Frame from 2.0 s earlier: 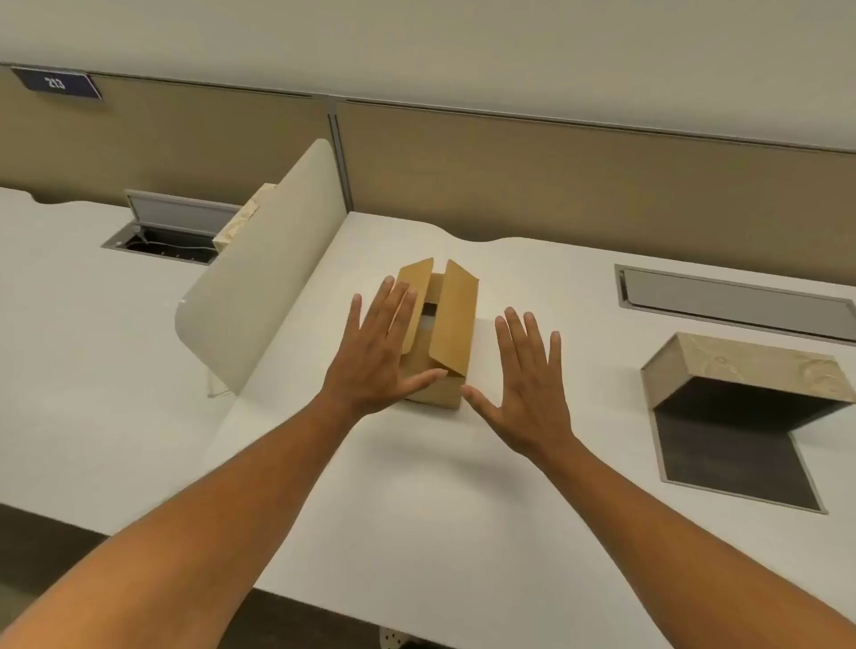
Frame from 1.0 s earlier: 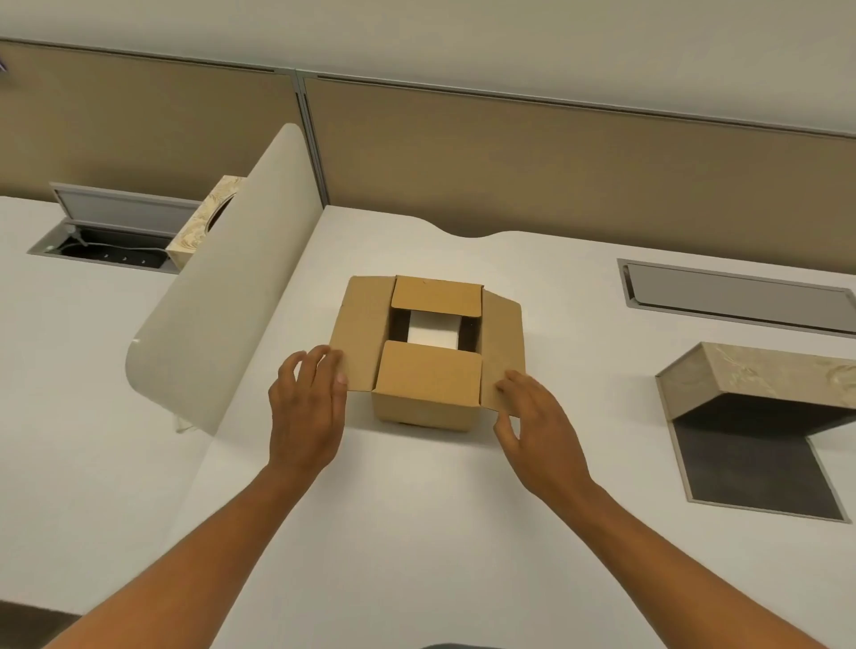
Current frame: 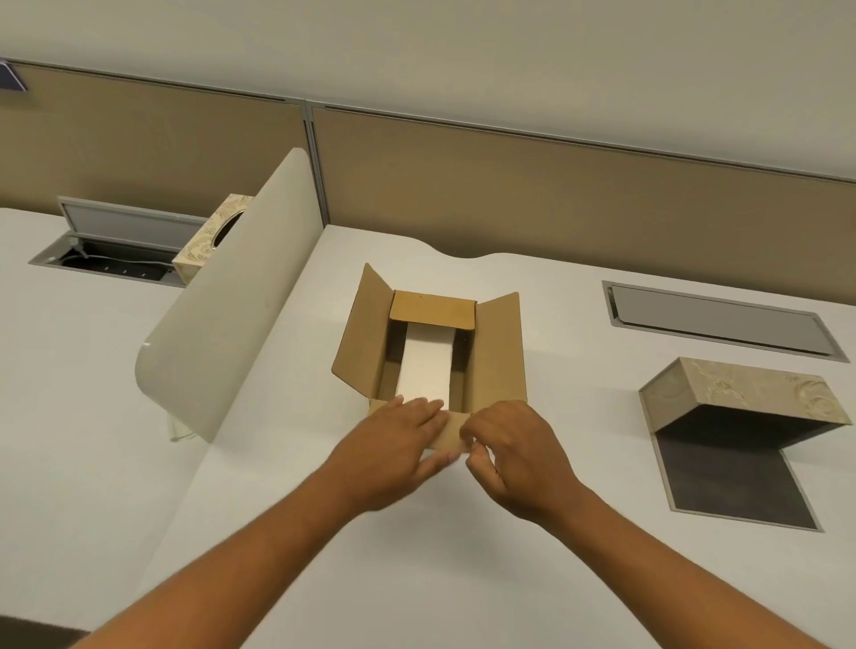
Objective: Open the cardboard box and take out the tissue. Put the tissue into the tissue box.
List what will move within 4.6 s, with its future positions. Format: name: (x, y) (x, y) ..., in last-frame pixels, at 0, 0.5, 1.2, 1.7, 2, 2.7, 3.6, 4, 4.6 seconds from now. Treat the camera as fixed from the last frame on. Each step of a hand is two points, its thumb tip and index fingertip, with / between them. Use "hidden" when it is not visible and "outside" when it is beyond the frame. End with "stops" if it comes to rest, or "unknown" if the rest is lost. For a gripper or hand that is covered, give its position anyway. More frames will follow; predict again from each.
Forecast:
brown cardboard box: (429, 364) (429, 364) (427, 364) (428, 361) (428, 360) (427, 361) (406, 351) stops
stack of white tissues: (427, 367) (427, 367) (427, 367) (424, 347) (423, 349) (421, 350) (599, 317) (846, 412) outside
left hand: (456, 449)/(450, 406) (463, 487)/(457, 412) (461, 484)/(454, 414) (461, 456)/(446, 402) (459, 455)/(443, 405) (459, 461)/(444, 403) (521, 355)/(445, 328) (692, 415)/(599, 383) (752, 507)/(684, 428)
right hand: (473, 441)/(469, 446) (431, 371)/(419, 344) (446, 306)/(435, 286) (418, 351)/(429, 358) (416, 349)/(425, 354) (412, 347)/(441, 346) (568, 282)/(561, 296) (721, 361)/(701, 360) (849, 518)/(810, 447)

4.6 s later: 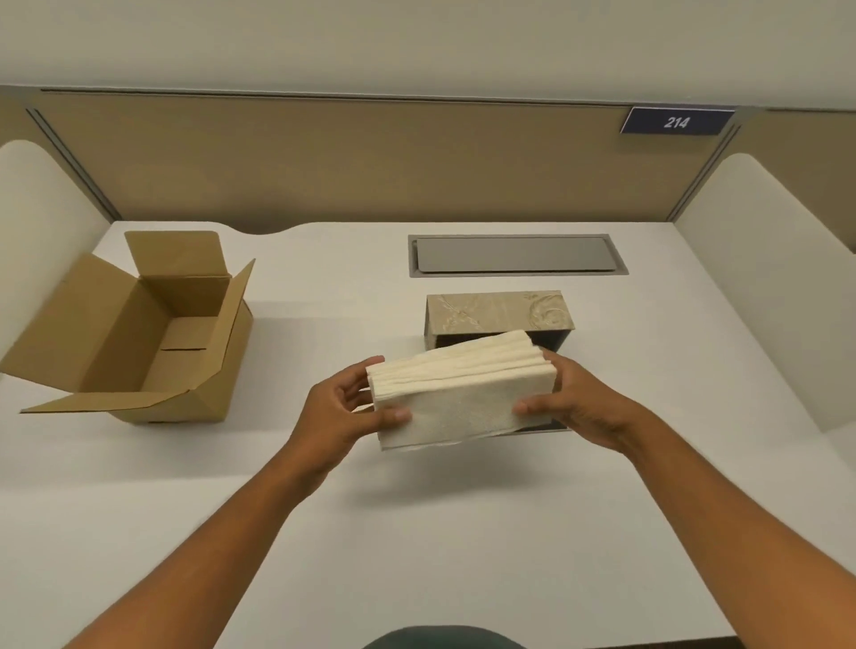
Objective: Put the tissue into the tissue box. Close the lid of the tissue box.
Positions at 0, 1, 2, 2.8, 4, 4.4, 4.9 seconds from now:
stack of white tissues: (461, 393) (481, 471) (505, 390) stops
left hand: (412, 421)/(385, 361) (423, 503)/(419, 452) (454, 383)/(444, 381) (452, 423)/(442, 384) (457, 432)/(428, 375) (519, 434)/(516, 382) (514, 447)/(515, 386)
right hand: (512, 413)/(501, 356) (530, 505)/(528, 450) (556, 381)/(557, 390) (553, 419)/(561, 390) (563, 428)/(589, 387) (550, 363)/(554, 332) (477, 342)/(483, 290)

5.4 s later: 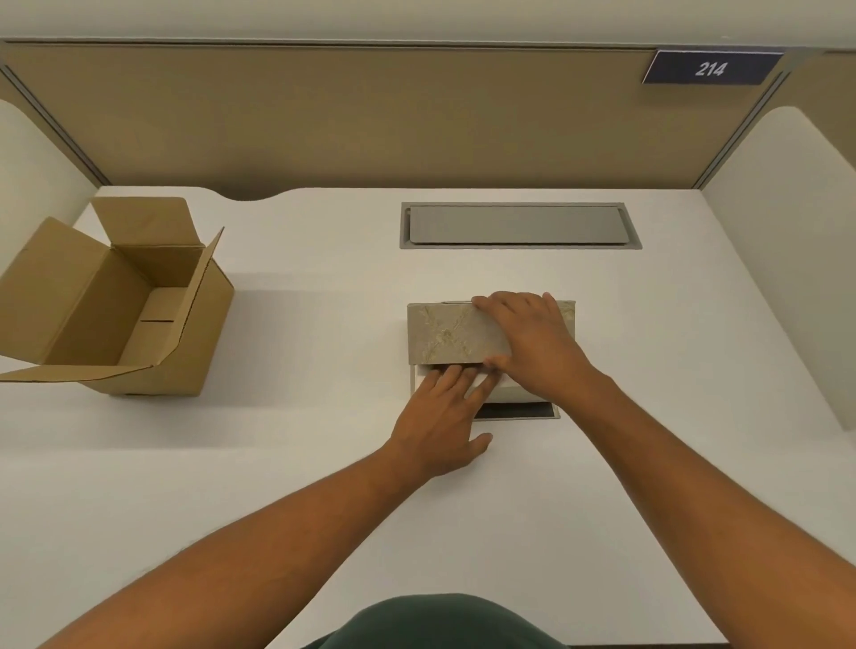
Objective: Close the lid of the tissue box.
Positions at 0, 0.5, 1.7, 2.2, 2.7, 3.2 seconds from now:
stack of white tissues: (487, 379) (492, 374) (492, 374) (488, 334) (483, 284) (483, 281)
beige patterned tissue box: (490, 341) (490, 349) (489, 369) (487, 345) (483, 295) (483, 290)
left hand: (496, 428)/(495, 362) (465, 384)/(456, 306) (457, 423)/(456, 373) (479, 403)/(465, 344) (474, 348)/(464, 291) (477, 336)/(461, 276)
right hand: (481, 353)/(477, 294) (509, 364)/(504, 308) (521, 412)/(512, 380) (494, 391)/(512, 338) (484, 341)/(503, 287) (488, 324)/(512, 272)

